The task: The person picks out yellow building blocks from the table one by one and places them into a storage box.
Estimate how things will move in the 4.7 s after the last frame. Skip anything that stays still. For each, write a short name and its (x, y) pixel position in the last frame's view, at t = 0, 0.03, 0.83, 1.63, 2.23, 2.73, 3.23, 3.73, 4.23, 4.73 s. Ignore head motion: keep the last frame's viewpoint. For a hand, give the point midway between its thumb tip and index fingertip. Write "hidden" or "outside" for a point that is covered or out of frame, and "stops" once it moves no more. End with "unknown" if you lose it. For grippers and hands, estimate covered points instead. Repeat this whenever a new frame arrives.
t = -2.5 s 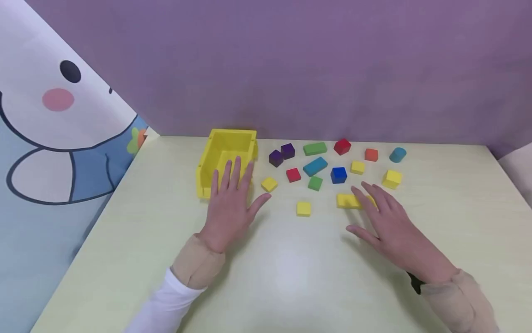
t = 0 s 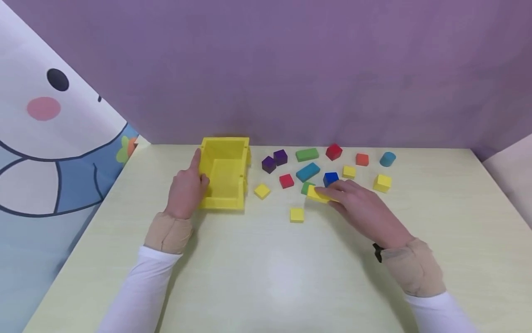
long yellow rectangular block: (322, 195) (321, 194) (278, 185) (237, 175) (221, 170) (212, 172) (211, 172) (212, 178) (218, 188) (218, 189)
right hand: (322, 202) (321, 201) (279, 190) (239, 180) (224, 176) (214, 174) (212, 176) (214, 181) (219, 187) (217, 186)

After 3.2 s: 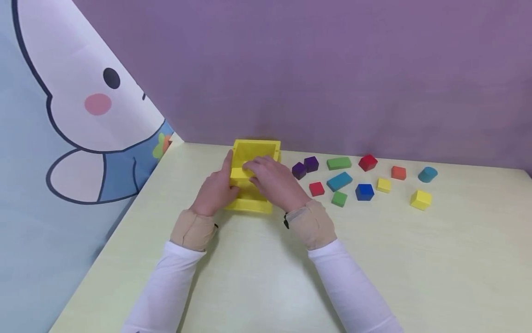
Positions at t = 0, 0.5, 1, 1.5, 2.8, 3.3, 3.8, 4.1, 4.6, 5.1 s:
long yellow rectangular block: (244, 174) (244, 180) (249, 190) (248, 191) (254, 191) stops
small yellow square block: (290, 197) (290, 197) (290, 197) (290, 197) (290, 197) (291, 195) (293, 195) (294, 194) (292, 184) (287, 175)
right hand: (245, 178) (246, 182) (250, 189) (247, 188) (280, 181) (286, 197) (288, 200) (289, 197) (287, 186) (283, 177)

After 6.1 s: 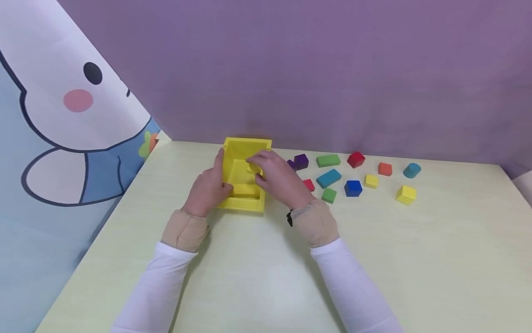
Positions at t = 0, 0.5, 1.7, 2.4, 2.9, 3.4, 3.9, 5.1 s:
small yellow square block: (255, 167) (245, 177) (248, 185) stops
small yellow square block: (319, 219) (319, 219) (319, 219) hidden hidden hidden (318, 217) (291, 195)
right hand: (248, 171) (240, 180) (240, 185) (252, 186) (269, 195) (291, 214) (304, 224) (275, 202)

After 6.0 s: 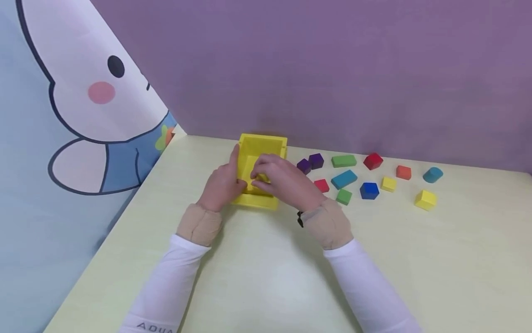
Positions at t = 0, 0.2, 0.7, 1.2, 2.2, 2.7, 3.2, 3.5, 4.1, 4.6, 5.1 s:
small yellow square block: (263, 178) (259, 176) (252, 176) (254, 176) stops
right hand: (251, 186) (249, 183) (246, 177) (249, 178) (258, 175) (289, 175) (324, 174) (339, 172) (371, 178) (377, 189) (380, 187)

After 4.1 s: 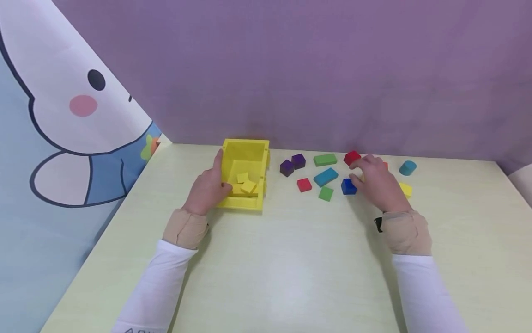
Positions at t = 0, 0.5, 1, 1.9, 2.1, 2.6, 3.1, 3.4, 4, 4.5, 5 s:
small yellow square block: (366, 180) (365, 181) (367, 178) (351, 163) (340, 161) (315, 157) (293, 157) (281, 157) (260, 158) (252, 163) (245, 170)
right hand: (349, 175) (357, 185) (359, 183) (343, 167) (334, 164) (307, 161) (284, 161) (273, 160) (255, 161) (245, 165) (243, 168)

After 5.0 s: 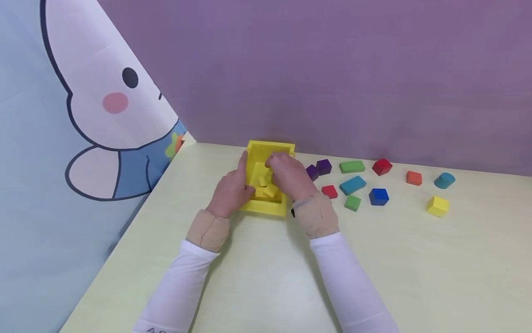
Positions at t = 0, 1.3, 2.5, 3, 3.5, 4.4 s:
right hand: (268, 171) (268, 174) (300, 159) (342, 164) (371, 171) (427, 190)

